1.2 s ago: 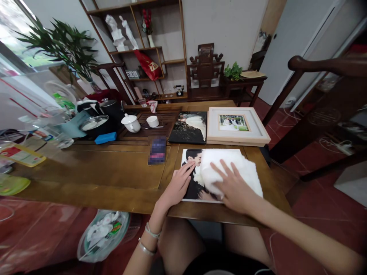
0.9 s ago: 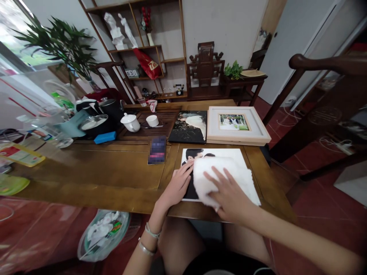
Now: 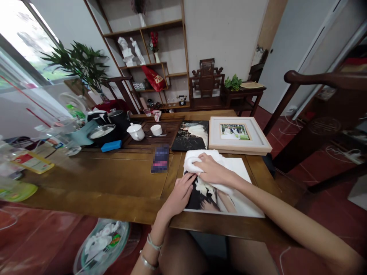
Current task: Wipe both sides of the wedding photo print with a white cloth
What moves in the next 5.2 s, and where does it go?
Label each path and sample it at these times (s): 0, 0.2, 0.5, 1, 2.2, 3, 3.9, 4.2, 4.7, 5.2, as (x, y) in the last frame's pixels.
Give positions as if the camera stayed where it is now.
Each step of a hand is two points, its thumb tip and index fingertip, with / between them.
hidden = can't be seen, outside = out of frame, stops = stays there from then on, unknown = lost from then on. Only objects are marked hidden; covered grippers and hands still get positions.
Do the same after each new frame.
white cloth: (203, 163) (204, 162) (238, 173) (233, 172) (237, 165) (228, 204) (235, 175) (232, 206) (233, 171) (230, 178)
right hand: (200, 170)/(194, 171) (201, 172)/(196, 171) (230, 189)/(222, 182) (223, 183)/(212, 172) (228, 179)/(220, 170) (219, 236)/(210, 224) (233, 192)/(225, 188) (235, 238)/(222, 232) (231, 188)/(221, 180) (231, 197)/(217, 189)

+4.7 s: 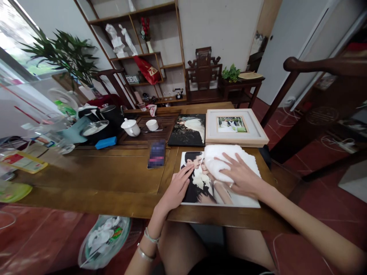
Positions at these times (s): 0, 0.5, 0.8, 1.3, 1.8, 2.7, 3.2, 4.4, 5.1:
white cloth: (231, 165) (227, 172) (229, 166) (227, 165) (226, 195) (224, 172) (215, 197) (234, 162) (223, 156)
right hand: (229, 182)/(218, 174) (228, 190)/(214, 183) (227, 186)/(214, 178) (220, 182)/(212, 173) (222, 230)/(211, 216) (211, 183)/(206, 175) (198, 227)/(198, 215) (224, 175)/(219, 167) (222, 167)/(214, 162)

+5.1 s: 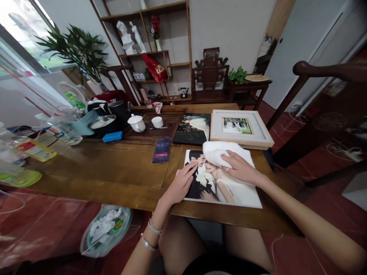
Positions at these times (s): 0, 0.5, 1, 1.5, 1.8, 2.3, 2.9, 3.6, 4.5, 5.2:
white cloth: (227, 156) (223, 195) (229, 171) (233, 165) (235, 175) (226, 169) (232, 197) (238, 197) (229, 196) (225, 182)
right hand: (225, 166)/(218, 160) (217, 229)/(207, 217) (220, 192)/(210, 182) (229, 179)/(219, 173) (227, 196)/(219, 190) (220, 184)/(210, 176) (238, 226)/(222, 221) (239, 224)/(223, 217) (226, 225)/(214, 218) (221, 207)/(211, 199)

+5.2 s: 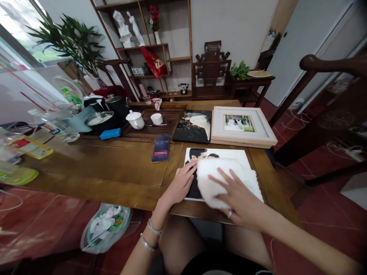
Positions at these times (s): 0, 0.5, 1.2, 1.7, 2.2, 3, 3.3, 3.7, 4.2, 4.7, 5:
white cloth: (227, 182) (236, 163) (240, 166) (220, 201) (241, 173) (241, 170) (222, 191) (240, 162) (233, 170) (203, 153) (243, 161)
right hand: (223, 208)/(212, 200) (225, 177)/(218, 168) (225, 178)/(220, 168) (201, 230)/(199, 217) (228, 191)/(221, 182) (232, 188)/(222, 180) (223, 220)/(209, 212) (234, 175)/(227, 170) (227, 179)/(220, 176) (196, 160)/(192, 158) (235, 168)/(230, 165)

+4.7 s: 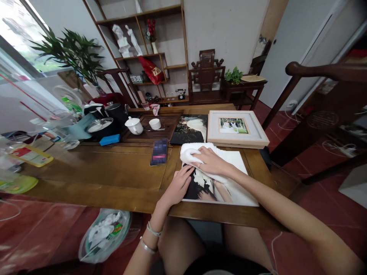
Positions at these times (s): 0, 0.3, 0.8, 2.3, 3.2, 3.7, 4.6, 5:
white cloth: (199, 155) (237, 162) (222, 188) (223, 190) (216, 172) (236, 163) (231, 169) (223, 190)
right hand: (193, 162)/(189, 160) (229, 168)/(225, 165) (222, 213)/(212, 206) (215, 217)/(206, 208) (222, 195)/(211, 189) (217, 174)/(218, 166) (223, 185)/(216, 178) (213, 221)/(208, 209)

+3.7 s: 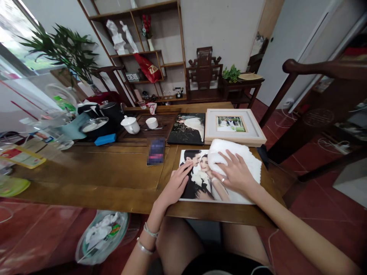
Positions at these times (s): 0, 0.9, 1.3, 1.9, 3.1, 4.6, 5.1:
white cloth: (234, 161) (229, 168) (221, 189) (220, 181) (226, 162) (232, 167) (206, 178)
left hand: (189, 176)/(196, 165) (189, 176)/(196, 165) (189, 176)/(195, 165) (189, 176)/(196, 165) (188, 176)/(195, 165) (179, 170)/(171, 165) (156, 165)/(160, 159)
right hand: (215, 172)/(216, 165) (220, 184)/(213, 177) (211, 220)/(205, 208) (211, 209)/(204, 198) (216, 173)/(209, 168) (215, 178)/(211, 171) (206, 204)/(197, 202)

